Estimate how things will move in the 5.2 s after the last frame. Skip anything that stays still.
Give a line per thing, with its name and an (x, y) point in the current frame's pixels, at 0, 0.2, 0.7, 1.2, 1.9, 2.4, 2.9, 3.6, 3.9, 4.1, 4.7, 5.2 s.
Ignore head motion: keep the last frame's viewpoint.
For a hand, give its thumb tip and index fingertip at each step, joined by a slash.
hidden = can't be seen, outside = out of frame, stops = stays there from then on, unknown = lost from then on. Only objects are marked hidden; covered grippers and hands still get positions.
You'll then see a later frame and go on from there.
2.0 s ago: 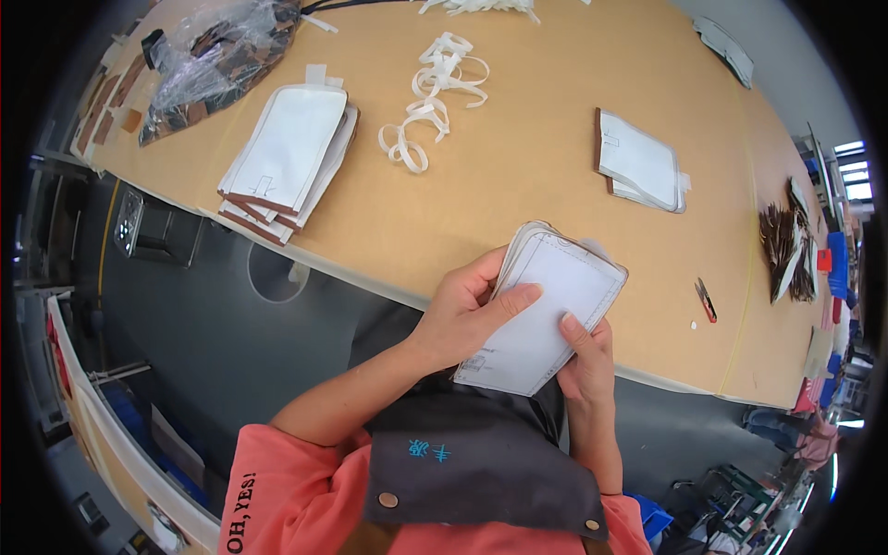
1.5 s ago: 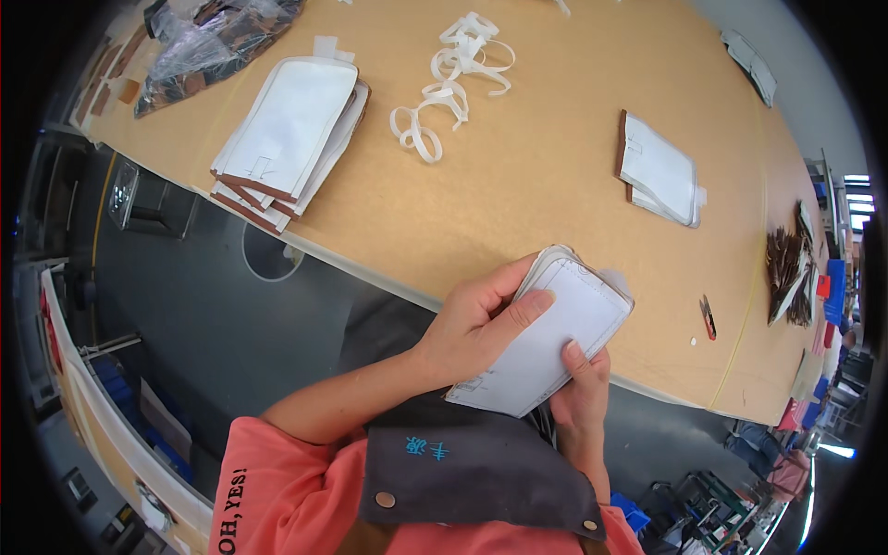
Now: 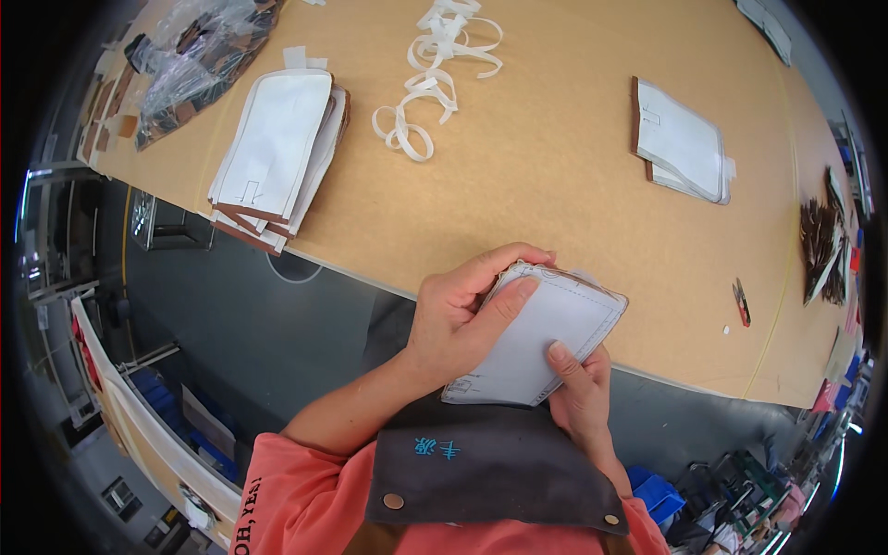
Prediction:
white fabric panel with brown edging: (536, 336) (535, 337) (548, 327) (542, 330) (537, 337) (535, 339) (543, 329) (550, 338) (571, 349) (574, 352) (555, 355) (511, 337)
left hand: (524, 287)/(540, 256) (523, 288)/(539, 257) (527, 294)/(528, 244) (522, 293)/(513, 245) (516, 296)/(510, 254) (524, 294)/(533, 261) (523, 293)/(506, 250) (530, 311)/(513, 278) (546, 344)/(537, 316) (544, 348)/(539, 327) (531, 336)/(528, 305) (500, 283)/(492, 248)
right hand: (556, 345)/(551, 311) (555, 345)/(549, 311) (564, 338)/(560, 304) (559, 342)/(555, 307) (552, 348)/(546, 314) (553, 344)/(547, 310) (561, 337)/(556, 302) (567, 347)/(568, 305) (578, 364)/(580, 313) (575, 366)/(580, 315) (563, 368)/(563, 320) (531, 340)/(536, 293)

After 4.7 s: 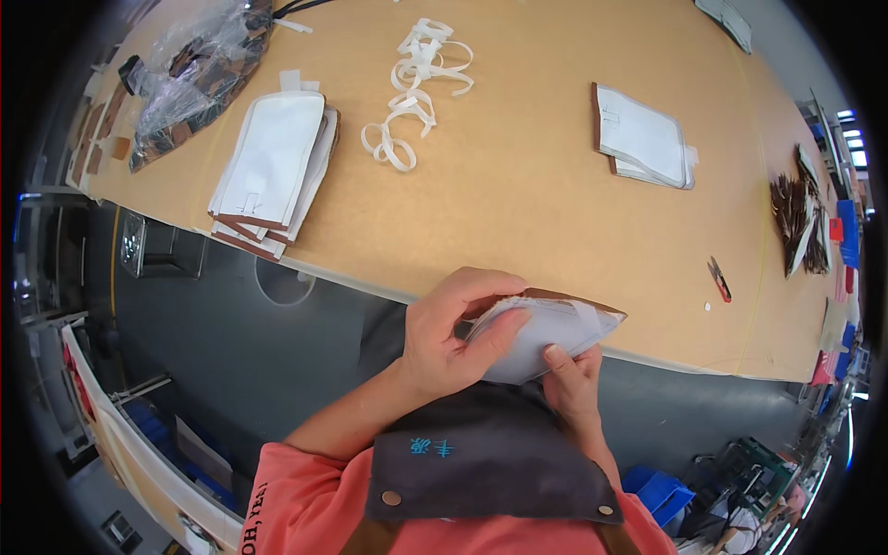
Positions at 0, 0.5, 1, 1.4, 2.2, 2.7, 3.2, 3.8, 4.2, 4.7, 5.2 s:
white fabric panel with brown edging: (541, 334) (499, 323) (497, 333) (505, 334) (503, 334) (514, 343) (520, 348) (522, 349) (519, 346) (516, 343) (503, 347)
left hand: (516, 314)/(511, 284) (484, 273)/(475, 245) (472, 290)/(475, 268) unknown
right hand: (550, 349)/(547, 307) (518, 324)/(519, 283) (537, 311)/(529, 263) (539, 315)/(546, 262) (539, 304)/(548, 261) (547, 315)/(547, 281) (551, 325)/(558, 288) (556, 327)/(575, 305) (542, 328)/(560, 281) (533, 337)/(574, 284) (529, 354)/(559, 303)

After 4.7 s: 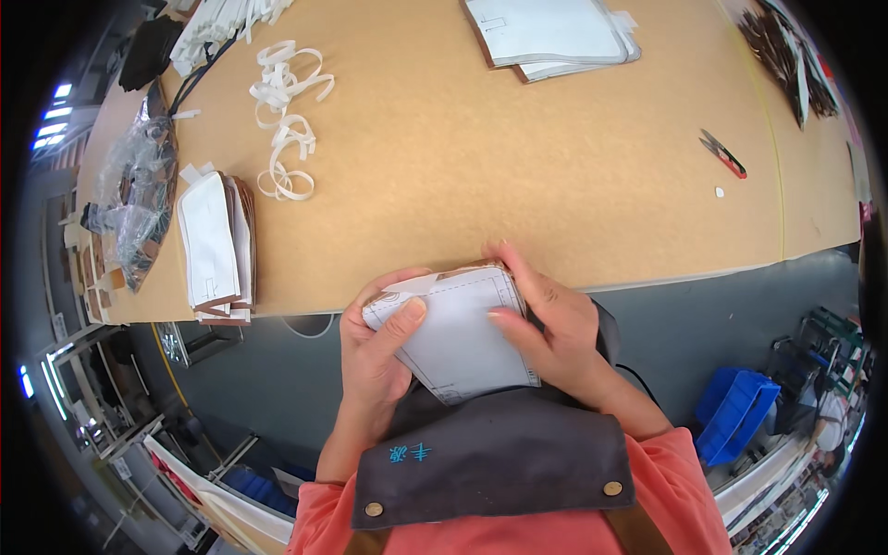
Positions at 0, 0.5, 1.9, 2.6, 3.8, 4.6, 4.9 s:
white fabric panel with brown edging: (459, 330) (451, 337) (435, 378) (440, 379) (450, 354) (450, 332) (463, 326)
left hand: (417, 303)/(418, 268) (402, 308)/(405, 275) (412, 423)/(403, 381) (414, 410)/(417, 383) (440, 391)/(426, 356) (448, 357)/(429, 313) (467, 352)/(427, 292)
right hand: (483, 315)/(503, 241) (490, 333)/(500, 266) (487, 372)/(471, 357) (483, 375)/(474, 355) (487, 355)/(480, 333) (484, 342)/(480, 314) (495, 336)/(487, 300)

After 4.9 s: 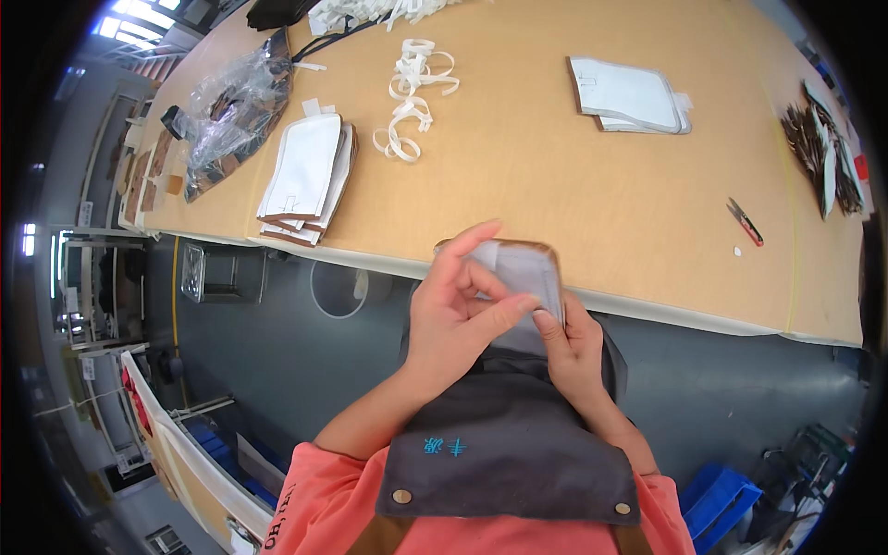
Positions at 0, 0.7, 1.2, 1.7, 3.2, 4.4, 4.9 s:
white fabric panel with brown edging: (516, 289) (577, 281) (517, 280) (494, 292) (480, 325) (477, 314) (467, 322)
left hand: (521, 299)/(504, 240) (546, 288)/(549, 247) (485, 228)/(488, 208) (488, 234)/(494, 209) (483, 270)/(492, 248) (473, 276)/(484, 253) (456, 271)/(468, 251)
right hand: (536, 313)/(536, 283) (586, 294)/(576, 263) (552, 289)/(541, 262) (532, 290)/(514, 273) (507, 327)/(499, 309) (506, 310)/(511, 262) (499, 334)/(504, 287)

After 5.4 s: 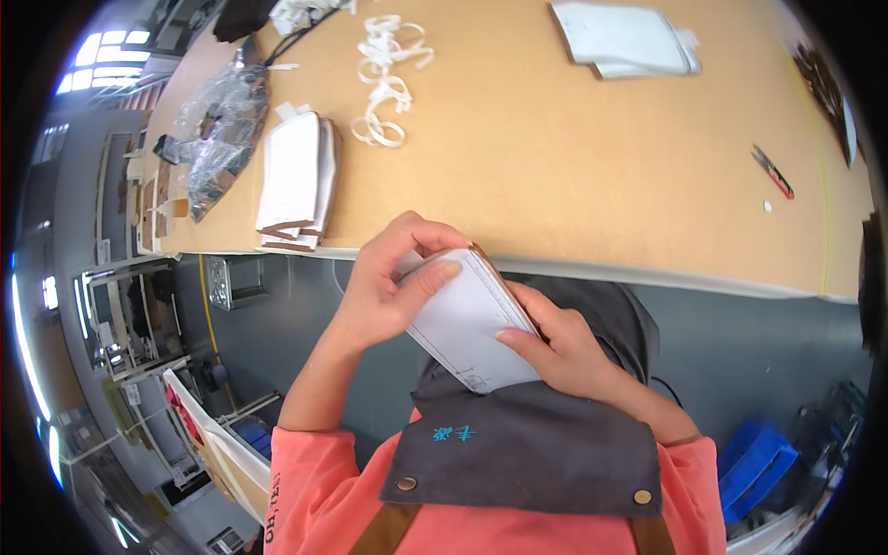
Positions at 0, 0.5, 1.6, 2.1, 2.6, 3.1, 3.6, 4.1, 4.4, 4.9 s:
white fabric panel with brown edging: (466, 321) (470, 327) (478, 324) (493, 334) (504, 333) (517, 328) (518, 329) (521, 328) (522, 327) (521, 320)
left hand: (449, 271)/(453, 235) (446, 359)/(453, 324) (442, 335)/(460, 317) (478, 296)/(498, 259) (493, 295)/(516, 259) (511, 283)/(534, 249) (516, 280)/(540, 249) (521, 275)/(544, 247) (525, 273)/(547, 243) (515, 271)/(539, 240)
right hand: (502, 335)/(496, 276) (517, 315)/(492, 292) (512, 334)/(503, 307) (520, 312)/(523, 268) (525, 291)/(532, 278) (553, 276)/(553, 271) (564, 275)/(559, 271) (571, 277)/(560, 264) (582, 274)/(563, 266) (564, 265)/(556, 256)

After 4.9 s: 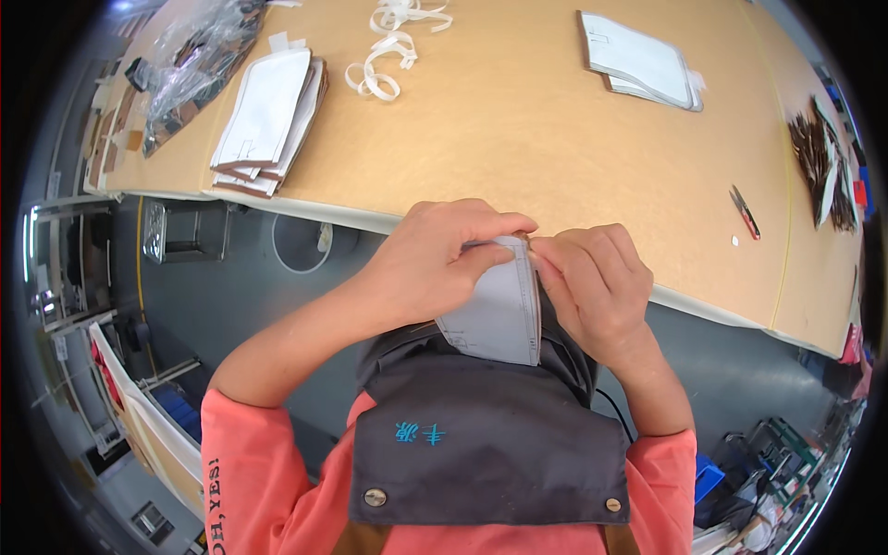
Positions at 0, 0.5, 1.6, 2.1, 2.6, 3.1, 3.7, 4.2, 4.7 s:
white fabric panel with brown edging: (497, 305) (496, 301) (504, 300) (502, 298) (505, 297) (501, 298) (468, 273) (480, 298) (483, 303)
left hand: (496, 253)/(525, 225) (489, 257)/(519, 226) (490, 260)/(521, 228) (490, 261)/(520, 230) (490, 261)/(518, 231) (489, 262)/(518, 233) (457, 269)/(486, 228) (449, 317)/(475, 295) (458, 319)/(452, 314)
right hand: (549, 254)/(549, 242) (526, 283)/(527, 249) (533, 277)/(534, 250) (538, 272)/(535, 248) (537, 275)/(534, 246) (540, 280)/(532, 247) (474, 312)/(470, 252) (492, 296)/(487, 264) (487, 298)/(483, 268)

